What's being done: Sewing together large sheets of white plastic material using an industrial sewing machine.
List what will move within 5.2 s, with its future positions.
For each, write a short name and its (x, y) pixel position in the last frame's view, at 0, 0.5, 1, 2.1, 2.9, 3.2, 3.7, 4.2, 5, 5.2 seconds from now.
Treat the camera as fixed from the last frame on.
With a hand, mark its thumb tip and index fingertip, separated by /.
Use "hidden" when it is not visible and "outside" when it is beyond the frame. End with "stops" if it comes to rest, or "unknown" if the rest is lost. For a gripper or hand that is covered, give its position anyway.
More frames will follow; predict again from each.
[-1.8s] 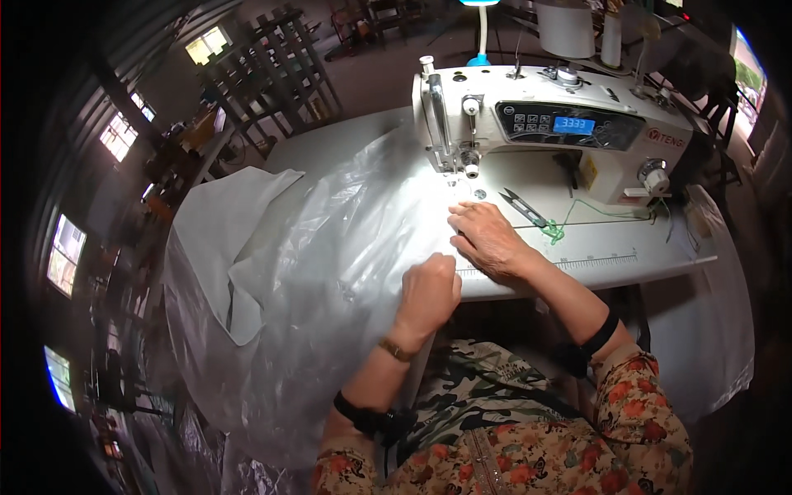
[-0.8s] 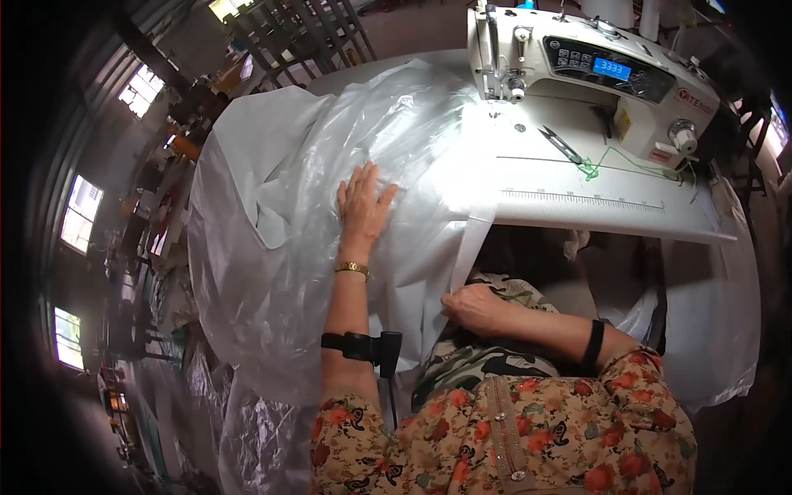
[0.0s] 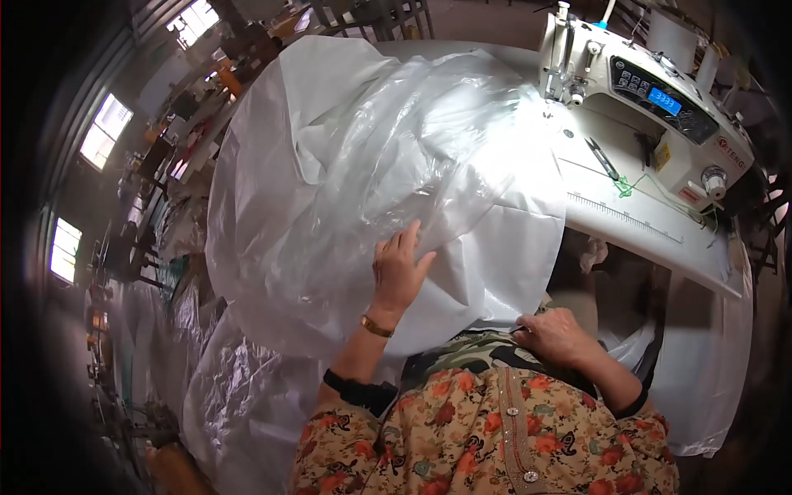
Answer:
white plastic sheet with clear liner: (390, 198) (384, 205) (403, 205) (419, 211) (401, 222) (385, 219) (390, 209) (383, 227) (414, 185) (418, 181)
left hand: (432, 254)/(420, 230) (416, 263)/(402, 265) (397, 289)/(385, 284) (484, 320)/(480, 317) (484, 330)/(483, 322) (451, 322)/(447, 319) (451, 346)/(459, 332) (453, 342)/(457, 334) (472, 336)/(483, 327) (478, 315)/(487, 309)
right hand: (517, 332)/(524, 329) (497, 201)/(492, 202) (444, 343)/(441, 350) (524, 308)/(527, 298) (468, 361)/(475, 358) (483, 313)/(477, 306) (422, 315)/(407, 301) (550, 171)/(540, 163) (533, 172)/(526, 158) (533, 168)/(529, 157)

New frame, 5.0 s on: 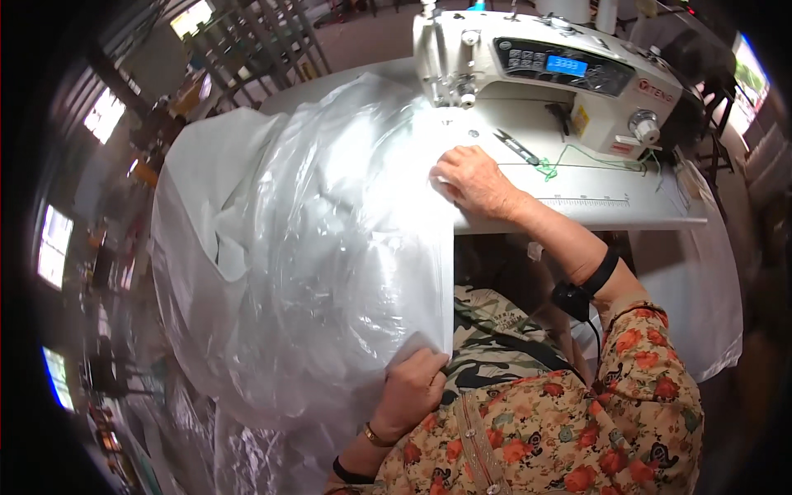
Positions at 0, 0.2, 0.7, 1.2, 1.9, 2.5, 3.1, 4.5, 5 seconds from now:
white plastic sheet with clear liner: (332, 247) (334, 242) (332, 230) (324, 216) (324, 236) (337, 250) (331, 251) (327, 289) (328, 299)
left hand: (439, 371)/(446, 361) (438, 351)/(444, 343) (452, 254)/(449, 259) (446, 172)/(441, 179) (348, 232)/(332, 210) (360, 228)/(341, 203) (352, 304)/(349, 303) (469, 359)/(445, 365) (453, 369)/(457, 366)
right hand: (448, 187)/(437, 176) (446, 185)/(440, 175) (447, 180)/(441, 165) (454, 170)/(442, 150) (432, 288)/(449, 275) (471, 346)/(462, 350) (470, 354)/(464, 362) (452, 397)/(460, 390) (460, 397)/(464, 392)

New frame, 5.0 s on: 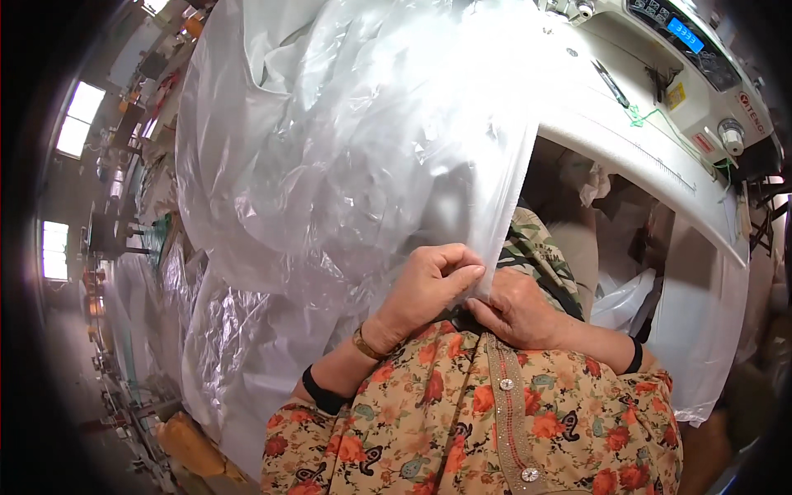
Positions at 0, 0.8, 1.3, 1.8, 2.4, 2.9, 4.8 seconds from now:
white plastic sheet with clear liner: (365, 148) (385, 109) (373, 118) (372, 123) (387, 106) (398, 81) (384, 61)
left hand: (477, 271)/(482, 270) (420, 253)/(428, 231) (453, 284)/(449, 285) (454, 288)/(461, 273) (446, 283)/(465, 252) (474, 235)/(475, 232) (383, 176)/(387, 170)
right hand: (472, 307)/(478, 303) (494, 163)/(497, 153) (489, 199)/(487, 195) (547, 88)/(544, 81) (534, 79)/(531, 66) (534, 76)/(544, 69) (540, 104)/(533, 81)

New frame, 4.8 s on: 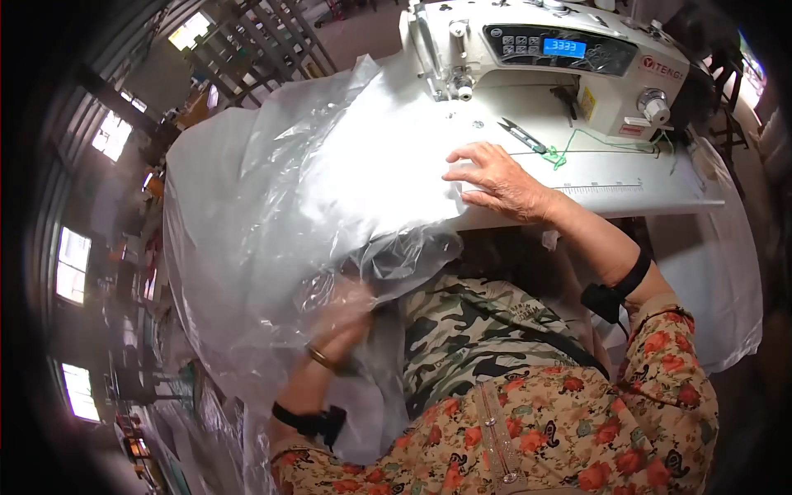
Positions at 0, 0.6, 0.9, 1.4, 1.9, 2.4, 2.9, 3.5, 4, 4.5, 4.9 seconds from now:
left hand: (363, 304)/(365, 297) (415, 195)/(416, 185) (431, 206)/(425, 183) (435, 180)/(419, 183) (424, 160)/(411, 169) (441, 165)/(436, 164) (461, 187)/(458, 176) (472, 194)/(474, 188) (480, 207)/(487, 190) (477, 214)/(482, 195) (481, 216)/(478, 190)
right hand: (464, 198)/(450, 177) (478, 192)/(486, 185) (465, 185)/(459, 180) (462, 162)/(456, 152) (456, 185)/(459, 176) (459, 157)/(462, 149) (466, 153)/(465, 144) (491, 193)/(502, 181) (499, 196)/(507, 190) (497, 206)/(496, 195) (500, 203)/(499, 198)

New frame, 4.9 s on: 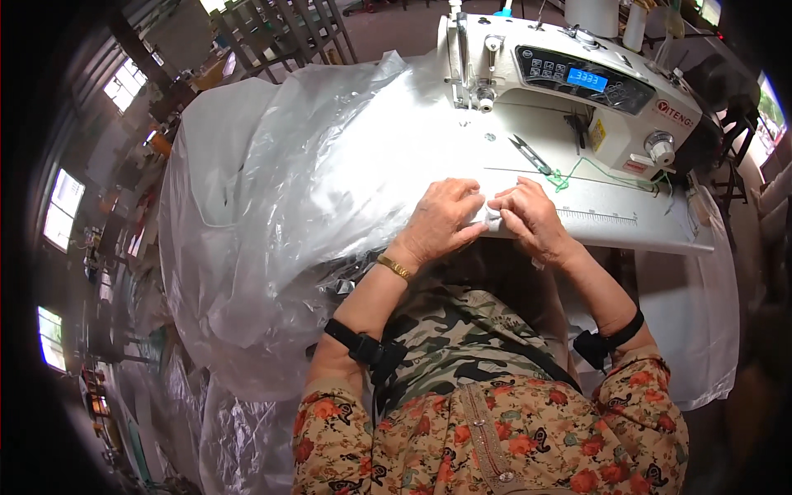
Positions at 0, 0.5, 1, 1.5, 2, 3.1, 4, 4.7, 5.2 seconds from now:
white plastic sheet with clear liner: (322, 198) (325, 178) (325, 160) (328, 168) (332, 163) (343, 158) (337, 166) stops
left hand: (482, 225)/(482, 199) (458, 212)/(463, 206) (451, 199)/(451, 195) (446, 156)/(451, 152) (448, 163)/(446, 151) (450, 158)/(449, 156) (446, 157)/(447, 155) (443, 155)/(443, 155) (446, 151)/(446, 152)
right hand: (502, 215)/(501, 210) (478, 185)/(476, 177) (467, 177)/(469, 169) (461, 166)/(462, 151) (463, 161)/(465, 153) (461, 158)/(467, 155) (472, 157)/(476, 159) (479, 161)/(474, 154) (481, 159)/(479, 154)

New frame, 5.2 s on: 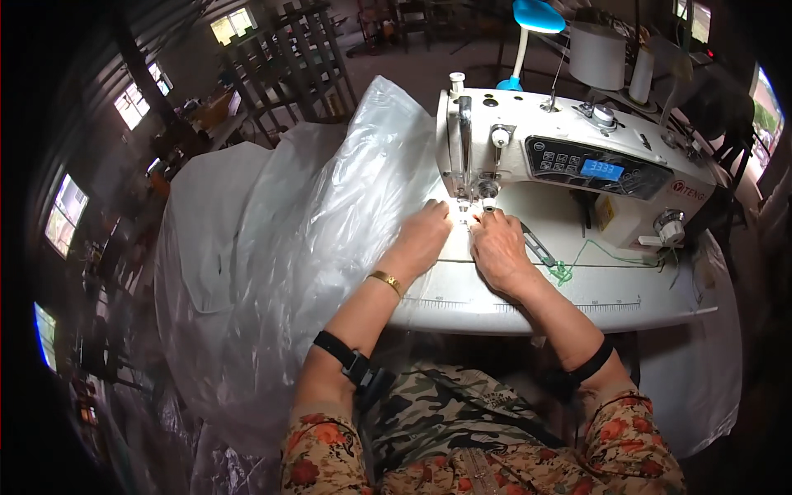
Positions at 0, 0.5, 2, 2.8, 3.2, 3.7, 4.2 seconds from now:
white plastic sheet with clear liner: (328, 241) (328, 242) (332, 269) (323, 302) (321, 305) (334, 313) (342, 328)
left hand: (443, 229)/(443, 229) (441, 227)/(444, 226) (249, 346)/(252, 331) (363, 323)/(376, 301) (325, 279)/(326, 261) (298, 293)/(297, 272) (297, 295)/(297, 288)
right hand: (478, 240)/(477, 233) (476, 239)/(476, 234) (443, 350)/(437, 345) (396, 348)/(379, 345) (367, 343)/(355, 342) (416, 355)/(412, 350) (435, 394)/(428, 407)

